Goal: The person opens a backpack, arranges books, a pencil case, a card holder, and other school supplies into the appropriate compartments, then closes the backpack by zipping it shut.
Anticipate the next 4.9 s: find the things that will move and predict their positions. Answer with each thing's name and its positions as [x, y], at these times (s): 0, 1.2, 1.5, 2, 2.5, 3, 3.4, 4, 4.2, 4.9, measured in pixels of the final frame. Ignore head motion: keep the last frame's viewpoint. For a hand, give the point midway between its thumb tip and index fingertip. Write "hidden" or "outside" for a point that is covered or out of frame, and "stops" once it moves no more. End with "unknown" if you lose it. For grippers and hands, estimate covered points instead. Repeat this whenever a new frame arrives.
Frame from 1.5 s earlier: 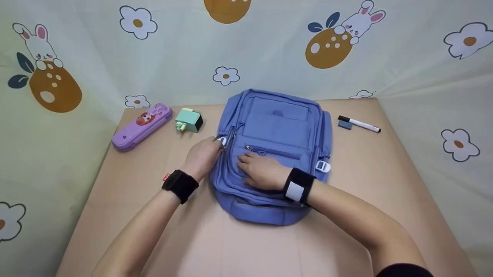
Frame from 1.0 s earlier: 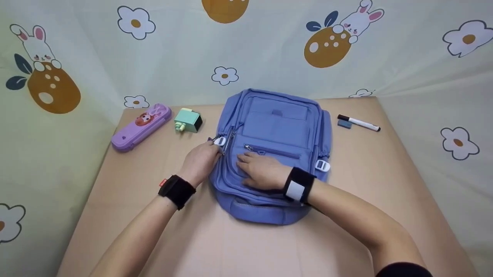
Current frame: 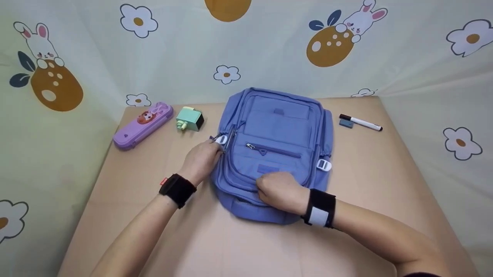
left hand: [219, 154] [216, 166] [216, 165] [216, 167] [215, 178] [217, 179] [216, 179] [221, 187] [229, 189] [233, 189]
right hand: [260, 193] [264, 194] [276, 196] [280, 194] [280, 191] [281, 194] [292, 198] [291, 192] [292, 191] [295, 195]

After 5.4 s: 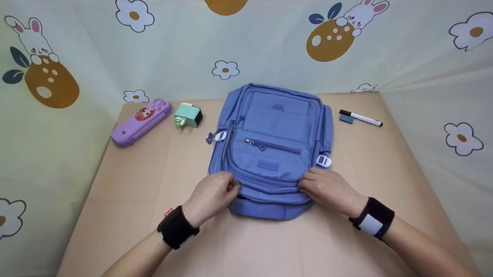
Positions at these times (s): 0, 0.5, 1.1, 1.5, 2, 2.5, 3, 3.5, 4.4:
left hand: [234, 189] [253, 193] [256, 191] [257, 193] [274, 199] [268, 191] [246, 191] [246, 185] [246, 185]
right hand: [297, 191] [297, 188] [300, 189] [300, 186] [301, 184] [301, 186] [301, 187] [270, 202] [290, 195]

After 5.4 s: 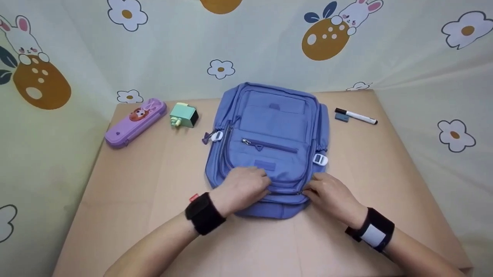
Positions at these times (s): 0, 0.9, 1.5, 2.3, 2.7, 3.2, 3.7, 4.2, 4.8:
left hand: [262, 191] [269, 193] [269, 192] [289, 194] stops
right hand: [301, 193] [302, 193] [311, 176] [313, 173] [314, 173] [314, 166] [313, 168] [312, 174] [319, 150]

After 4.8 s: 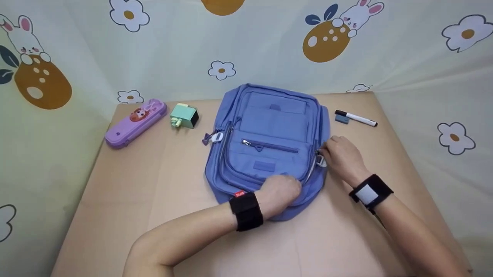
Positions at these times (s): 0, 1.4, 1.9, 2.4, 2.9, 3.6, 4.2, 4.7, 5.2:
left hand: [287, 193] [286, 192] [287, 182] [268, 172] [229, 146] [233, 125] [224, 129] [187, 127] [178, 119]
right hand: [319, 152] [308, 162] [300, 163] [299, 157] [303, 145] [301, 137] stops

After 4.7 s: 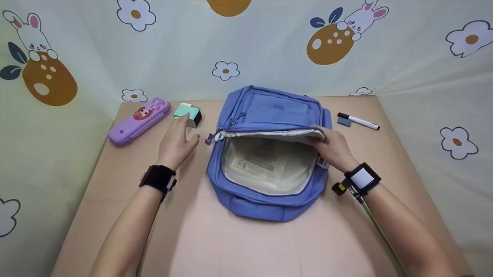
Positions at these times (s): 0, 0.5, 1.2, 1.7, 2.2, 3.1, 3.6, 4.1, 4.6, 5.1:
mint green pencil sharpener: [188, 116] [188, 115] [189, 114] [189, 119] [196, 139] [283, 160] [296, 158] stops
left hand: [191, 126] [181, 118] [183, 115] [184, 121] [190, 140] [279, 161] [292, 158] [295, 158] [291, 159] [291, 160]

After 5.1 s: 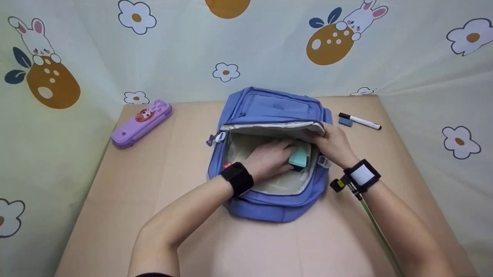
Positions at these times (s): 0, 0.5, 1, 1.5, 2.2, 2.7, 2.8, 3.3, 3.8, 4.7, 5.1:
purple cartoon pencil case: [142, 123] [142, 123] [142, 123] [142, 123] [142, 123] [146, 123] [148, 124] [165, 130] [177, 138] [185, 149] [185, 152]
left hand: [291, 160] [291, 162] [262, 160] [200, 138] [131, 136] [135, 139] [138, 140] [154, 146] [170, 160] [180, 153] [180, 160]

